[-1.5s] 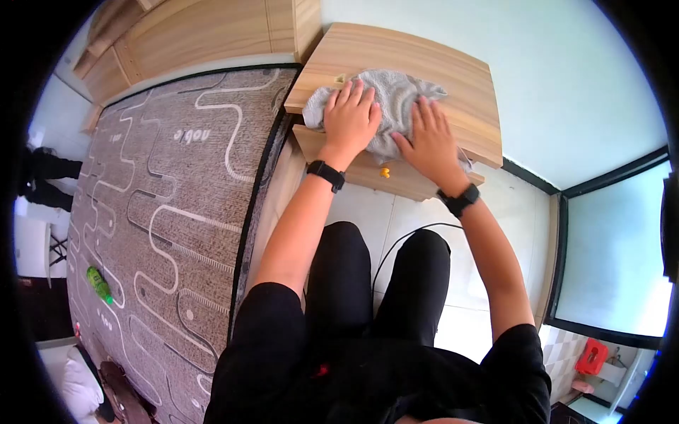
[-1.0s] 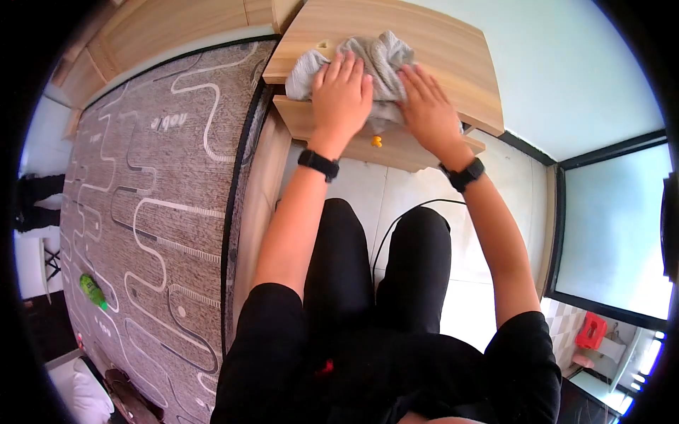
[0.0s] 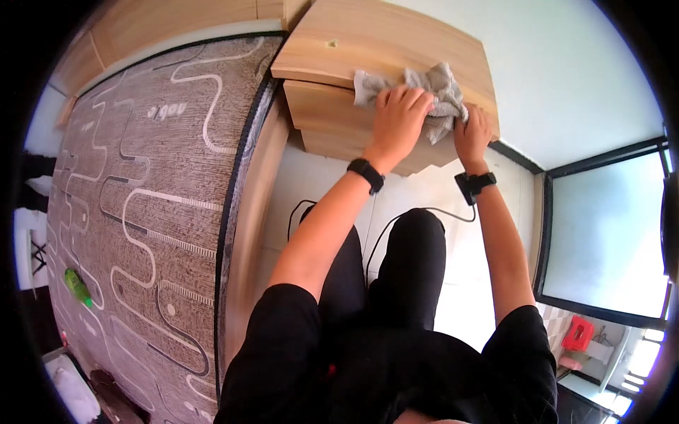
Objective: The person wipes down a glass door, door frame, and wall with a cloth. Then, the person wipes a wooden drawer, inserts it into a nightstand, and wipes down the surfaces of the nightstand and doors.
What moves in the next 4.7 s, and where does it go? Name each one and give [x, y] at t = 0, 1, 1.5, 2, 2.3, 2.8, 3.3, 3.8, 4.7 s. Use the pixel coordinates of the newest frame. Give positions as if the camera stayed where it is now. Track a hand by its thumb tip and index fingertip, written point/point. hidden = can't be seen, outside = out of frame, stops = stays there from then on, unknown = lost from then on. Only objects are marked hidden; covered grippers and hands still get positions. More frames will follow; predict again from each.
grey cloth: [433, 98] [425, 124] [483, 146] [446, 73] [439, 75] [456, 88] [452, 85] [448, 90] [446, 87]
wooden drawer with yellow knob: [366, 121] [409, 132] stops
left hand: [433, 115]/[433, 106] [419, 135]/[396, 114] [493, 170]/[485, 142] [437, 86]/[440, 63] [432, 89]/[437, 68] [436, 97]/[434, 67] [436, 96]/[434, 67] [432, 106]/[433, 69] [423, 111]/[438, 76]
right hand: [461, 116]/[461, 104] [431, 139]/[445, 127] [498, 151]/[496, 141] [466, 94]/[465, 74] [447, 94]/[453, 74] [479, 134]/[483, 107] [477, 132]/[473, 115] [483, 97]/[483, 85] [482, 89]/[482, 84]

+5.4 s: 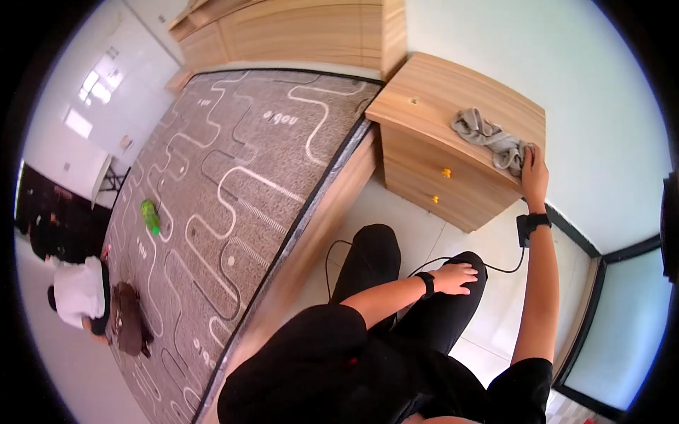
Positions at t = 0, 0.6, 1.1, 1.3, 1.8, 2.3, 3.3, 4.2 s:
grey cloth: [492, 138] [491, 140] [523, 160] [523, 141] [518, 152] [524, 157] [525, 148] [491, 136]
left hand: [466, 289]/[479, 273] [494, 311]/[500, 313] [562, 363]/[578, 345] [524, 354]/[524, 341] [493, 168]/[503, 130] [502, 181]/[516, 146] [487, 109]/[484, 96] [482, 129]/[480, 113]
right hand: [531, 149]/[533, 143] [532, 150]/[532, 144] [548, 136]/[548, 133] [535, 139]/[532, 131] [509, 188]/[511, 172] [507, 181]/[523, 170] [570, 149]/[599, 152] [500, 139]/[512, 126]

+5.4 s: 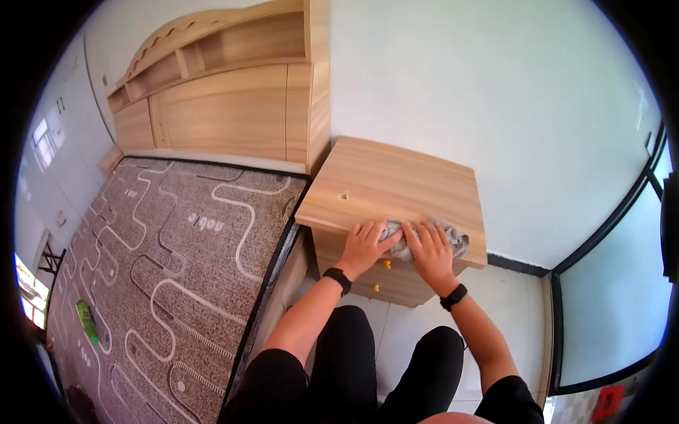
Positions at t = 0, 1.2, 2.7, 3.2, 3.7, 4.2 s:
grey cloth: [419, 238] [420, 242] [369, 231] [404, 239] stops
left hand: [387, 251]/[400, 231] [409, 250]/[406, 233] [347, 234]/[347, 226] [381, 243]/[379, 226] [381, 247]/[381, 229] [381, 248]/[381, 232]
right hand: [413, 243]/[406, 226] [431, 249]/[432, 220] [378, 236]/[367, 208] [412, 248]/[410, 224] [415, 252]/[413, 227] [416, 252]/[417, 226]

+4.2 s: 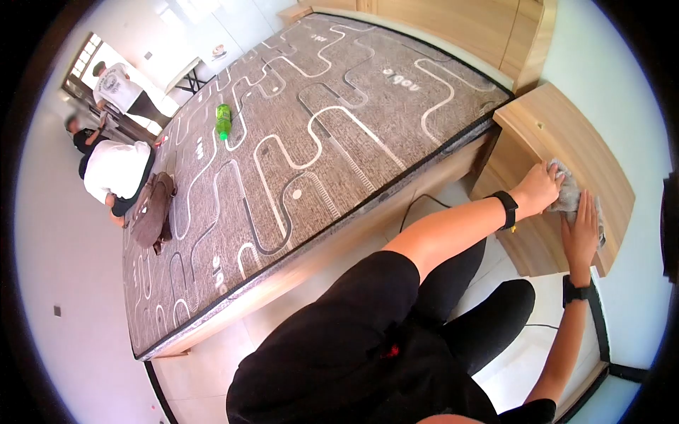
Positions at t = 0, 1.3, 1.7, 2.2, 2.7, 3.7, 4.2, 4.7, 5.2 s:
left hand: [552, 189]/[558, 176] [580, 182]/[577, 172] [578, 185]/[577, 168] [567, 196]/[569, 168] [564, 177]/[567, 166] [552, 158]/[559, 151] unknown
right hand: [572, 216]/[586, 192] [582, 191]/[586, 176] [582, 190]/[587, 173] [582, 189]/[593, 179] [581, 195]/[592, 183] [581, 217]/[589, 204] unknown

